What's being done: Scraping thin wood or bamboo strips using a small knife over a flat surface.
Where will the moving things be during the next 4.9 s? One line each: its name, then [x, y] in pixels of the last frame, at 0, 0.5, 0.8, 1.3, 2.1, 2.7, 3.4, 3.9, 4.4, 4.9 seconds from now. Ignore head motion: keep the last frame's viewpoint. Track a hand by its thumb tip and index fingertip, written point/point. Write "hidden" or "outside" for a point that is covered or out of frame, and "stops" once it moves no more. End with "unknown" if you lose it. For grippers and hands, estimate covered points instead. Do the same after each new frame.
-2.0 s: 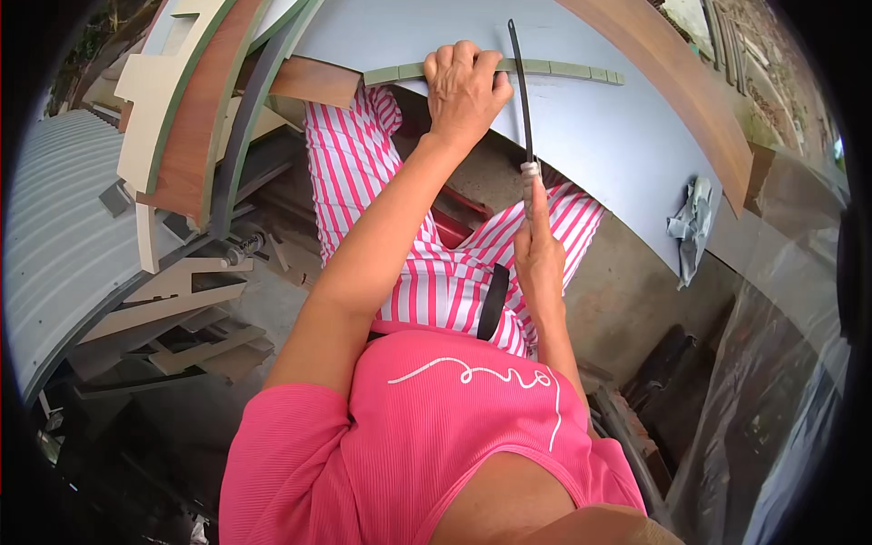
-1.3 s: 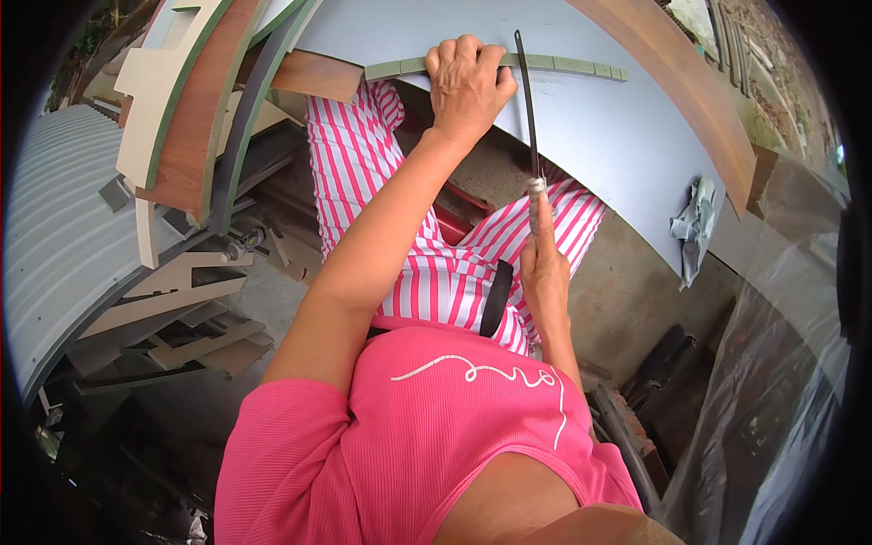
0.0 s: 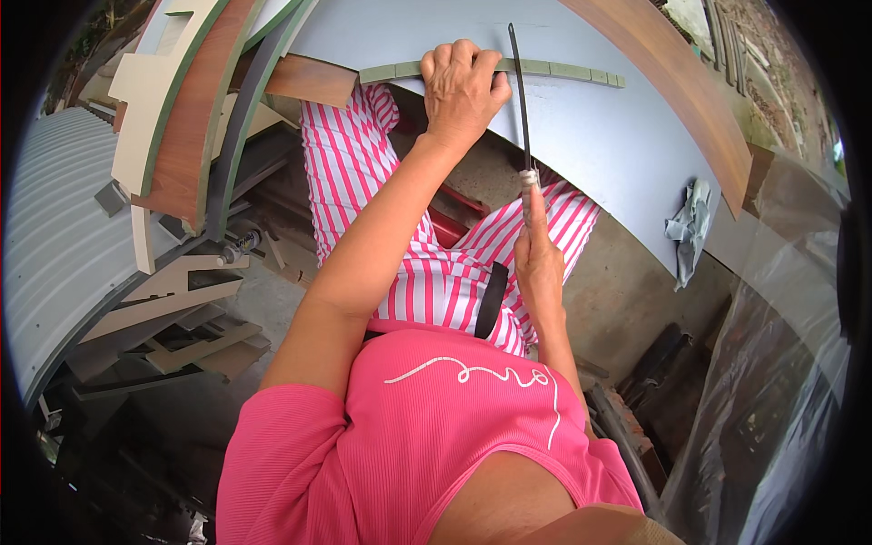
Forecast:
thin black saw blade with wrapped handle: [526, 136] [516, 78] [521, 128] [527, 139] [533, 145] [566, 121] [538, 114] [538, 125] [537, 115] [535, 102]
left hand: [495, 76]/[496, 58] [492, 75]/[491, 59] [492, 72]/[491, 55] [499, 74]/[498, 57] [496, 74]/[495, 57] [503, 78]/[496, 46] [519, 77]/[515, 59] stops
right hand: [523, 232]/[538, 185] [520, 179]/[534, 129] [524, 227]/[537, 179] [525, 232]/[541, 185] [536, 247]/[551, 198] [547, 216]/[573, 172] [528, 208]/[551, 163] [524, 219]/[545, 176] [525, 208]/[547, 162] [525, 195]/[545, 149]

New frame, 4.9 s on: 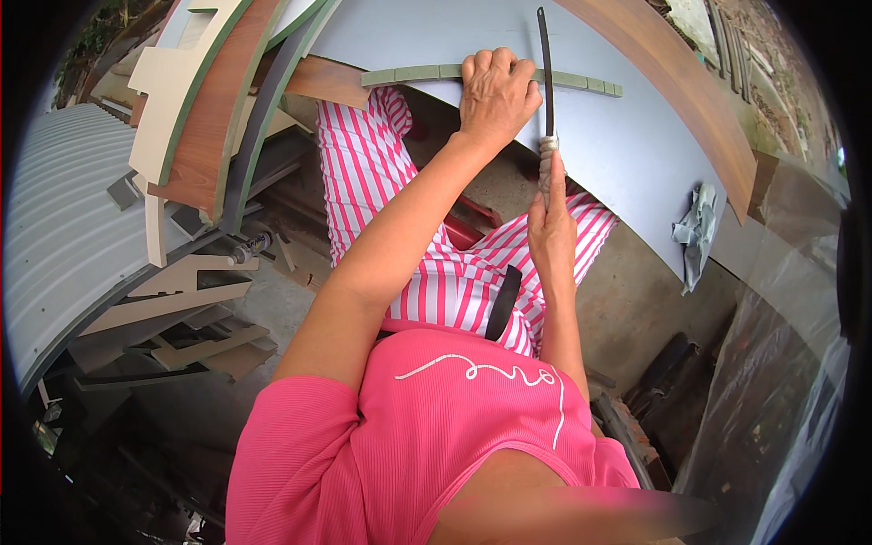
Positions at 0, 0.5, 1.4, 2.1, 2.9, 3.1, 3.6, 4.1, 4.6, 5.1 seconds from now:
thin black saw blade with wrapped handle: [549, 108] [548, 123] [547, 104] [550, 77] [549, 121] [545, 111] [559, 104] [557, 100] [557, 86] [559, 89]
thin green notched strip: [495, 72] [491, 66] hidden [497, 71] [495, 70] [491, 68] [505, 88] stops
right hand: [538, 199]/[559, 154] [540, 220]/[560, 172] [540, 197]/[559, 149] [542, 165]/[563, 120] [539, 214]/[558, 165] [539, 209]/[554, 159] [542, 192]/[565, 148] [545, 190]/[569, 144] [547, 176]/[569, 128] [544, 177]/[570, 130]

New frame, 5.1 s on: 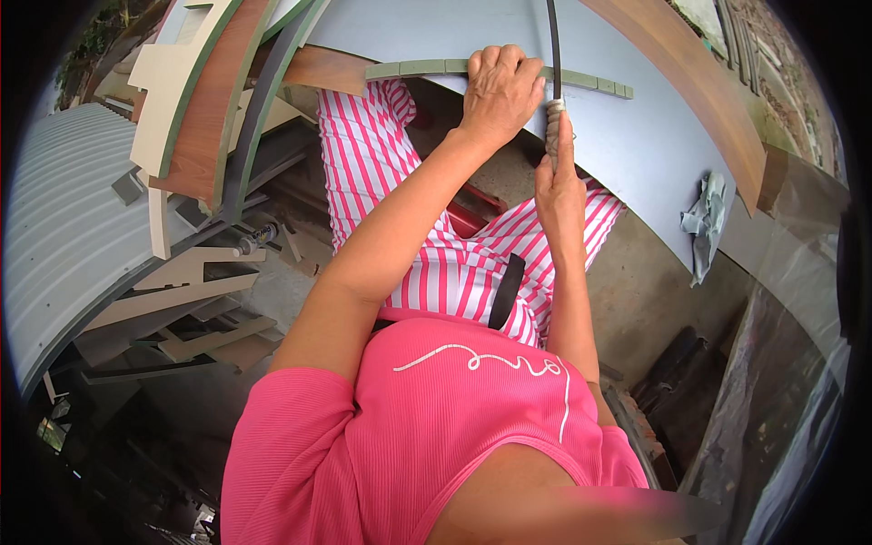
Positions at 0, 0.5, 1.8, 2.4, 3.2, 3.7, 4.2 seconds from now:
thin black saw blade with wrapped handle: [557, 74] [560, 80] [550, 109] [554, 77] [549, 55] [551, 77] [560, 70]
thin green notched strip: [503, 68] [503, 73] [491, 48] [501, 50] [497, 39] [496, 39] [504, 40]
left hand: [539, 83]/[541, 65] [544, 87]/[545, 74] [531, 58]/[526, 47] [541, 65]/[532, 59] [538, 49]/[528, 47] [539, 50]/[525, 47] [545, 57]/[532, 45]
right hand: [545, 163]/[569, 115] [548, 170]/[571, 122] [541, 206]/[560, 157] [548, 161]/[567, 112] [553, 141]/[564, 92] [559, 163]/[568, 117] [552, 156]/[572, 109]

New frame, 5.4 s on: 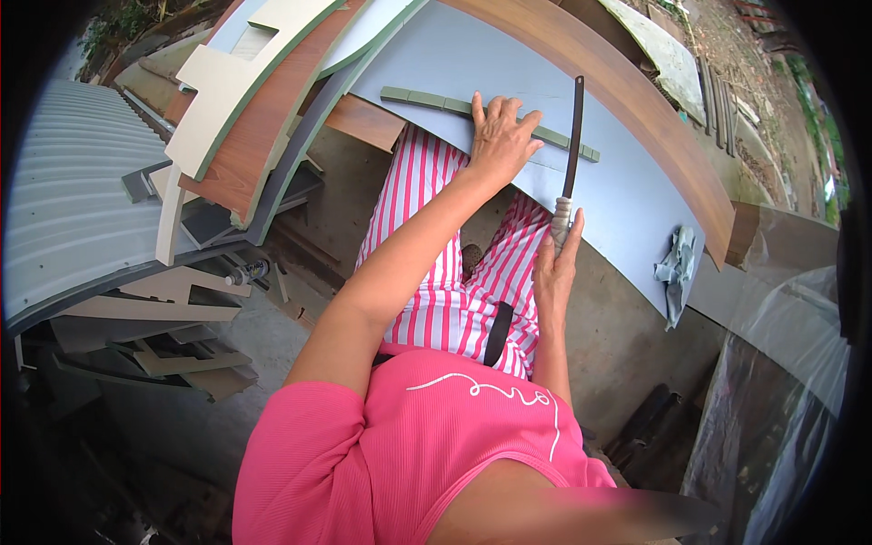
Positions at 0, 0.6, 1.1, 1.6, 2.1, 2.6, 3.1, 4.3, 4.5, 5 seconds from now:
thin black saw blade with wrapped handle: [571, 169] [555, 173] [553, 172] [575, 164] [557, 168] [556, 170] [555, 152] [556, 150] stops
left hand: [538, 143]/[537, 116] [535, 145]/[535, 116] [536, 155]/[532, 122] [544, 143]/[543, 128] stops
right hand: [552, 239]/[580, 211] [544, 242]/[560, 207] [545, 244]/[562, 206] [562, 239]/[583, 202] [549, 241]/[567, 203] [547, 243]/[565, 204] [548, 223]/[564, 184] [544, 219]/[565, 182] stops

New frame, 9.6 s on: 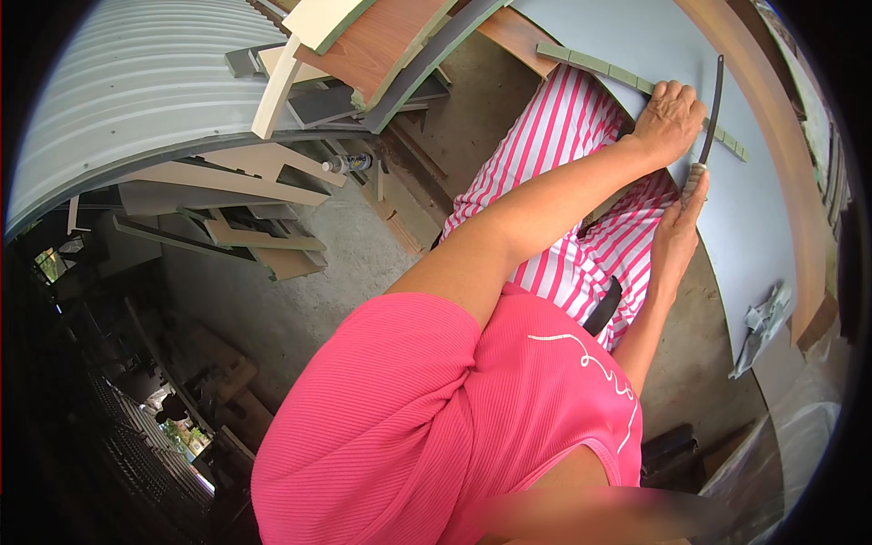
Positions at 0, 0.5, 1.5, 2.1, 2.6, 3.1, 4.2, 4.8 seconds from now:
thin black saw blade with wrapped handle: [708, 140] [709, 140] [703, 180] [688, 202] [692, 203] [699, 176] [694, 185] [701, 163]
right hand: [676, 206]/[707, 176] [676, 205]/[708, 175] [661, 245]/[694, 215] [649, 270]/[684, 240] [652, 271]/[688, 244] [665, 248]/[697, 214] [661, 259]/[693, 224] [673, 238]/[703, 201]

